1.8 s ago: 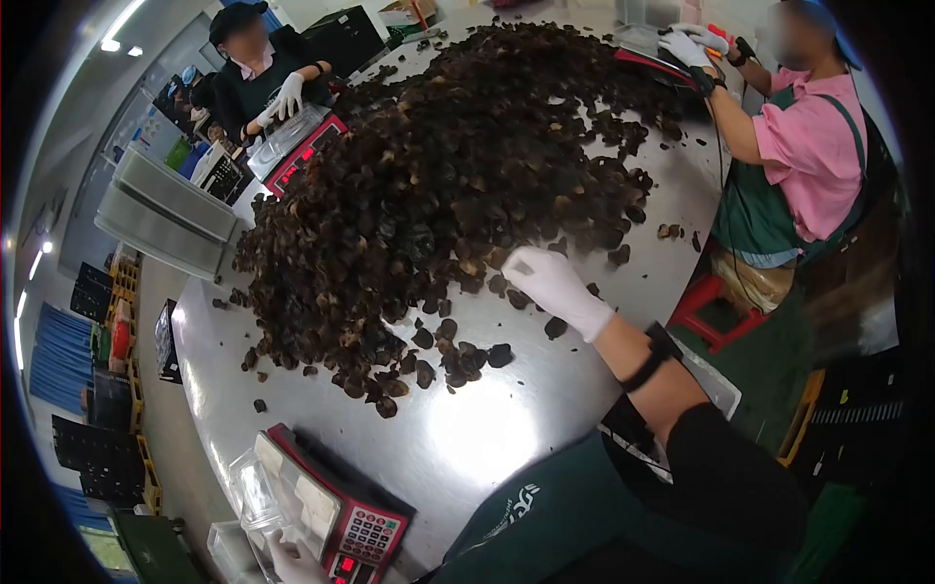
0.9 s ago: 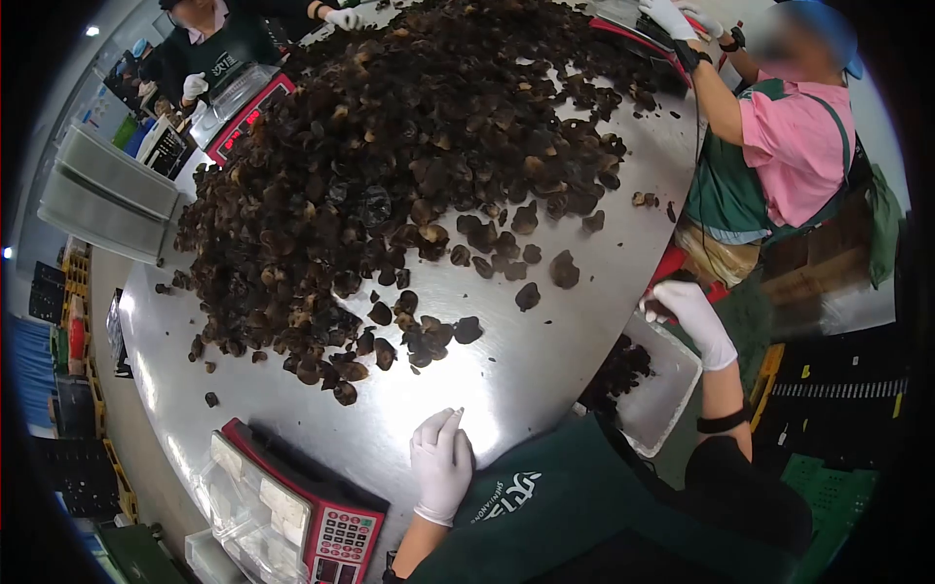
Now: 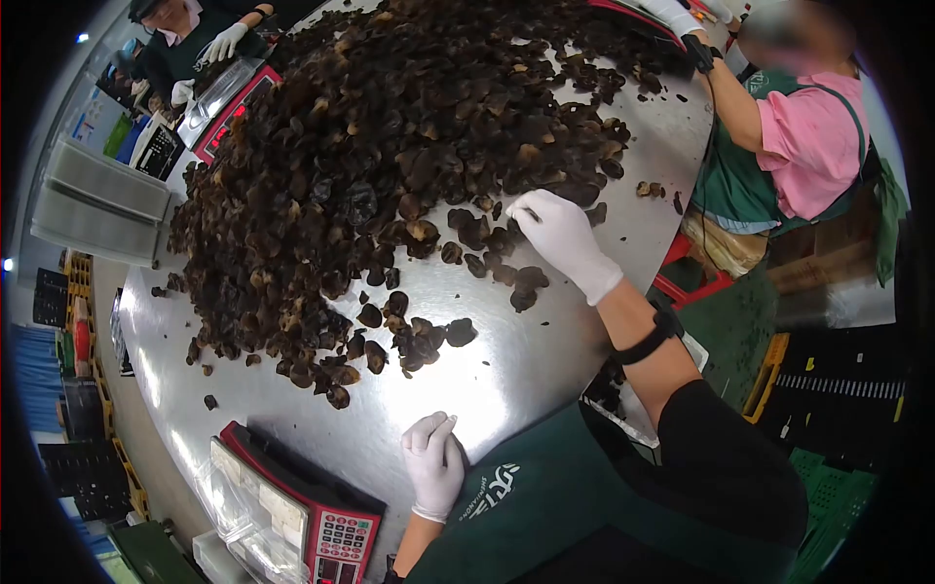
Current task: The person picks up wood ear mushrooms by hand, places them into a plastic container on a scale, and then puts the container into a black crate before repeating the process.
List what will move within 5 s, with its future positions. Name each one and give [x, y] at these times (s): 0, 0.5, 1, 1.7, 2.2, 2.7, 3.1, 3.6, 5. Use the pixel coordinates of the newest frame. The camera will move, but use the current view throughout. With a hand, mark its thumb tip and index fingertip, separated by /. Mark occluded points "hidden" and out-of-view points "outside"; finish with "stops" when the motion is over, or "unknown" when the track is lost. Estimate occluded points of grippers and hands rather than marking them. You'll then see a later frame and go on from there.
small handful of wood ear mushrooms: [424, 342] [424, 342] [409, 341] [367, 417] [275, 578] [257, 579] [260, 541] stops
handful of wood ear mushrooms: [498, 255] [462, 259] [467, 292] [440, 252] [328, 449] [235, 557] [263, 514] [248, 523] [248, 523]
small oval wood ear mushroom piece: hidden hidden hidden hidden hidden hidden [392, 381] [392, 381] [388, 432]
left hand: [446, 439]/[453, 419] [448, 438]/[452, 422] [452, 316]/[408, 291] [330, 403]/[345, 389] [245, 576]/[245, 559] [240, 575]/[227, 570] [254, 575]/[244, 561] [295, 570]/[260, 557] [393, 430]/[385, 417]
right hand: [512, 223]/[510, 215] [456, 271]/[447, 239] [484, 316]/[466, 295] [442, 268]/[443, 266] [291, 424]/[290, 438] [218, 561]/[219, 558] [263, 560]/[250, 547] [303, 241]/[299, 202] [363, 320]/[345, 320]

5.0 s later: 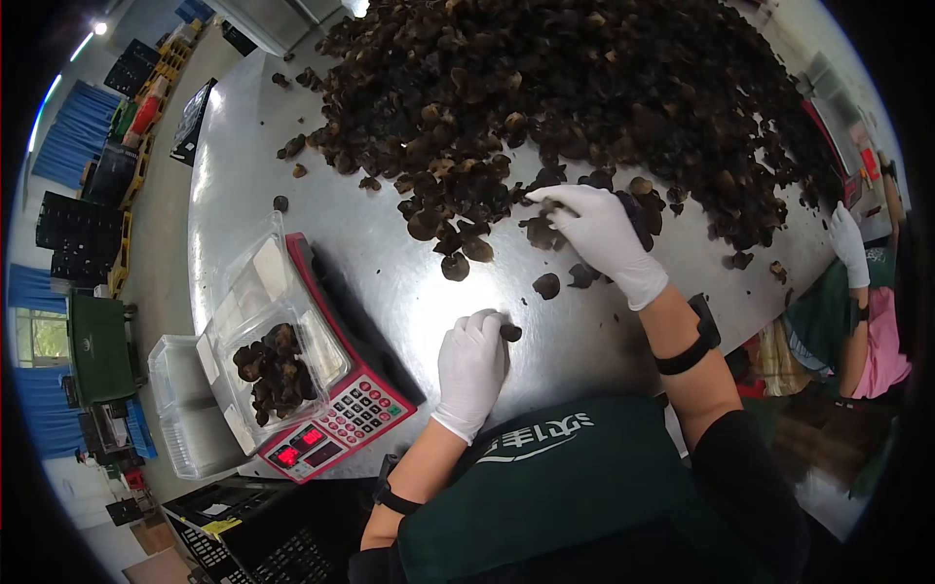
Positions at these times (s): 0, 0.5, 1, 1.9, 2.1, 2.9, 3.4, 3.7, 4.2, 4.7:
small oval wood ear mushroom piece: [510, 333] [486, 340] stops
dark wood ear mushroom piece: [544, 219] [511, 219] [552, 342] hidden hidden hidden hidden hidden hidden hidden
large handful of wood ear mushrooms: hidden hidden hidden hidden hidden [576, 242] [564, 257] stops
left hand: [500, 334]/[503, 317] [460, 357]/[466, 340] [552, 398]/[571, 377] [249, 443]/[250, 422] [248, 427]/[251, 402] [251, 460]/[221, 450] [513, 386]/[530, 352] [508, 379]/[521, 350] stops
right hand: [556, 213]/[536, 202] [506, 227]/[513, 221] [552, 333]/[529, 343] [620, 276]/[613, 260] [590, 247]/[583, 232] [551, 219]/[543, 166] [537, 233]/[539, 180] [490, 190]/[504, 174] [498, 142]/[486, 134] [485, 198]/[484, 186]

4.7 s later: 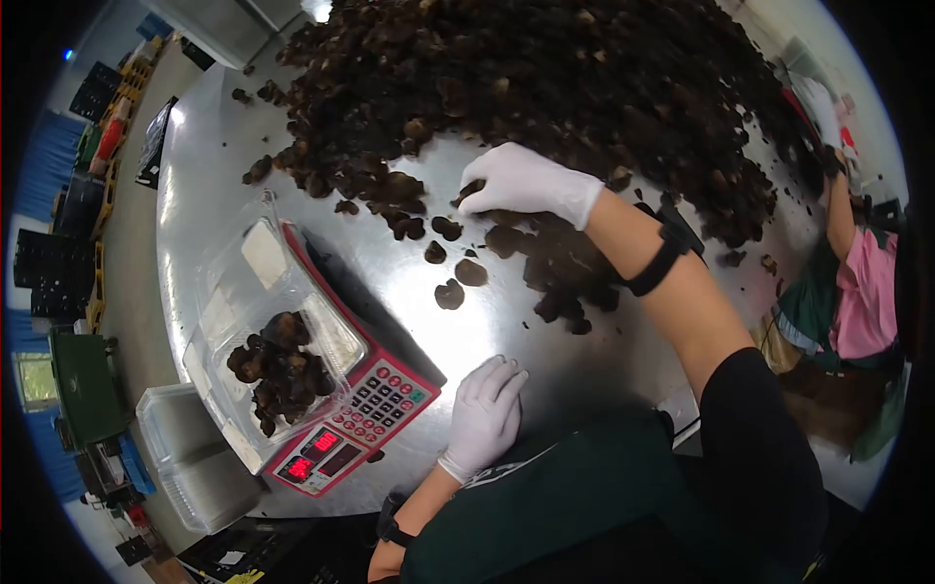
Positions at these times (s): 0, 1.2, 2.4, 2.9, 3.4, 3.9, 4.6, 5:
large handful of wood ear mushrooms: [562, 270] [572, 268] [567, 196] [457, 275] [456, 330] [480, 296] [415, 278] [420, 272]
small clump of wood ear mushrooms: hidden hidden hidden hidden hidden hidden [410, 371] [429, 424]
left hand: [512, 397]/[527, 375] [546, 323]/[526, 270] [256, 482]/[226, 463] [276, 456]/[255, 442] [396, 367]/[385, 357] [265, 455]/[242, 438] [407, 402]/[402, 396] [416, 440]/[413, 448]
right hand: [476, 214]/[473, 201] [600, 302]/[610, 224] [564, 171]/[540, 170] [412, 276]/[375, 261] [421, 318]/[393, 306] [444, 273]/[409, 282] [382, 259]/[344, 266] [392, 260]/[366, 259]

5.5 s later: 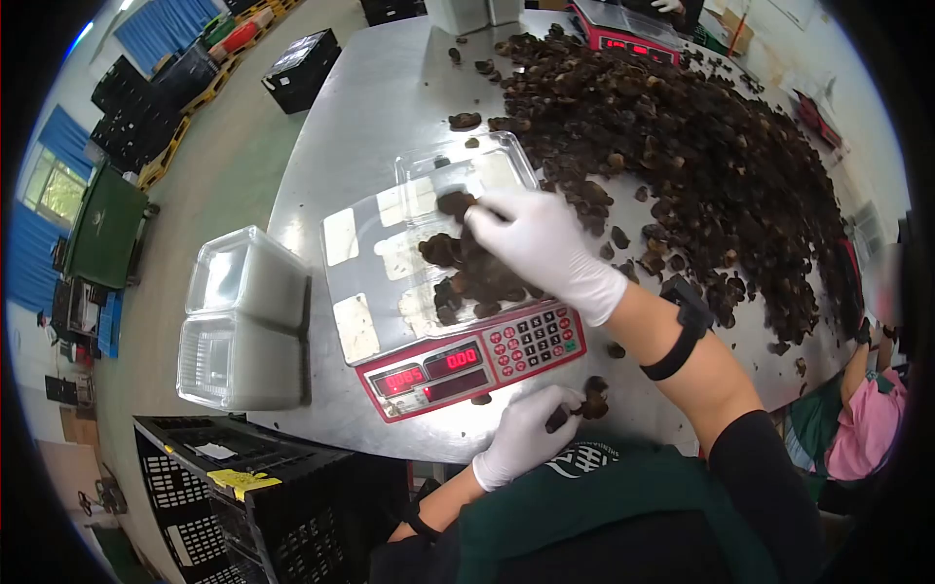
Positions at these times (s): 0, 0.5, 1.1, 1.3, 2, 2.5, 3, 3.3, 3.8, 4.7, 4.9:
small clump of wood ear mushrooms: [587, 401] [578, 404] [583, 397] [587, 391] [584, 398] [573, 397] [560, 374] [599, 382] [658, 398] [603, 429] [577, 424]
brown wood ear mushroom piece: hidden hidden hidden hidden hidden hidden hidden [614, 378] [694, 386] hidden hidden
round wood ear mushroom piece: hidden [516, 223] [530, 221] [546, 198] [536, 220] [526, 223] [528, 236] [558, 239] hidden hidden hidden
left hand: [574, 416]/[572, 406] [567, 412]/[565, 400] [573, 407]/[570, 397] [579, 400]/[576, 391] [576, 407]/[572, 399] [563, 409]/[559, 400] [548, 384]/[541, 376] [587, 384]/[584, 378] [652, 401]/[661, 369] [609, 429]/[617, 422] [592, 424]/[586, 422]
right hand: [475, 214]/[476, 212] [550, 173]/[520, 182] [546, 236]/[541, 219] [560, 214]/[561, 202] [547, 245]/[539, 233] [541, 257]/[529, 250] [571, 260]/[550, 247] [618, 392]/[603, 366] [707, 376]/[680, 392] [670, 392]/[670, 367] [621, 374]/[614, 363]

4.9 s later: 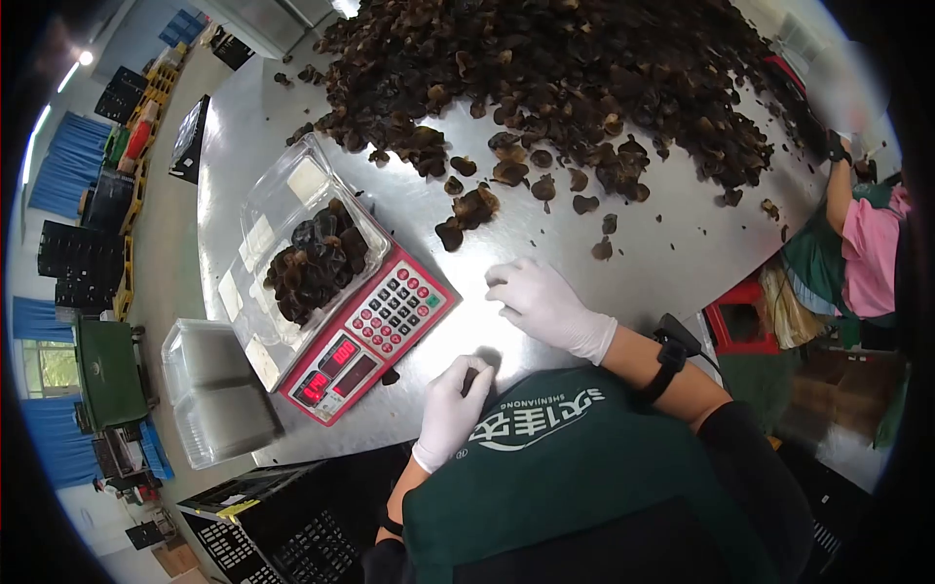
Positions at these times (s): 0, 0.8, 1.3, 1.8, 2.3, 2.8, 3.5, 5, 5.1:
small clump of wood ear mushrooms: [473, 377] [455, 305] [285, 340] [288, 291] [282, 300] hidden hidden hidden hidden
left hand: [488, 371]/[483, 371] [463, 297]/[464, 278] [301, 328]/[269, 303] [312, 308]/[255, 258] [237, 332]/[207, 309] [170, 323]/[154, 306] [216, 250]/[203, 225] [285, 339]/[274, 308] [298, 352]/[281, 318]
right hand: [509, 307]/[493, 299] [532, 219]/[530, 215] [454, 231]/[456, 226] [287, 262]/[272, 241] [510, 182]/[501, 168] [518, 146]/[504, 155] [320, 294]/[303, 291] [360, 247]/[349, 218] [372, 260]/[358, 226]

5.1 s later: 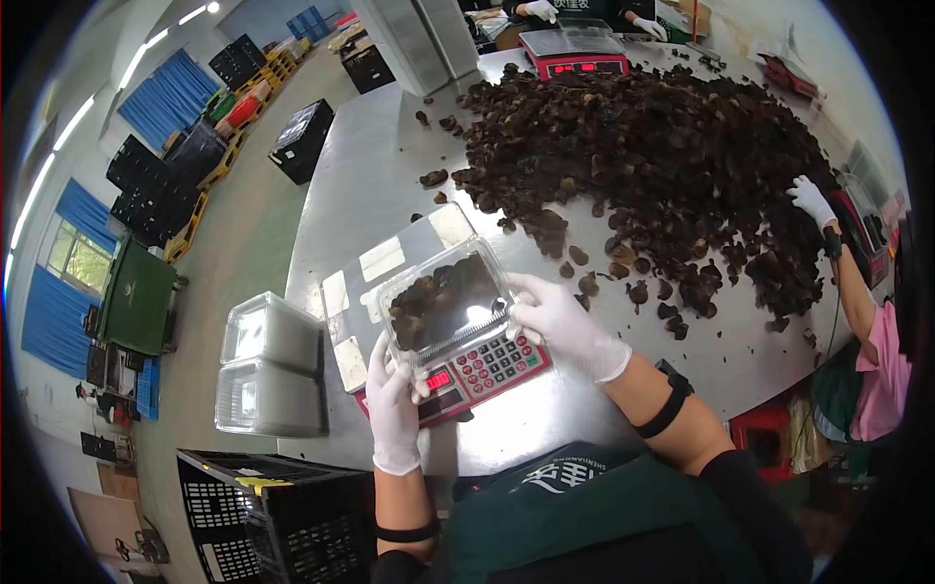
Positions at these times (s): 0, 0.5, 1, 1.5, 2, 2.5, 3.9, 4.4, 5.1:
clear plastic clamshell container: [446, 304] [492, 312] [450, 296] [459, 295] [315, 517] [252, 565] hidden hidden hidden
large handful of wood ear mushrooms: [443, 304] [492, 311] [446, 290] [461, 287] [303, 507] [254, 563] hidden hidden hidden
left hand: [410, 365]/[394, 331] [447, 395]/[424, 348] [428, 369]/[404, 339] [407, 293]/[398, 292] [264, 562]/[265, 542] outside/[227, 573] [248, 376]/[245, 368] unknown
right hand: [512, 310]/[500, 279] [579, 335]/[562, 286] [529, 282]/[511, 263] [507, 329]/[496, 345] [479, 465]/[446, 459] [540, 369]/[528, 377] [636, 387]/[620, 386] unknown

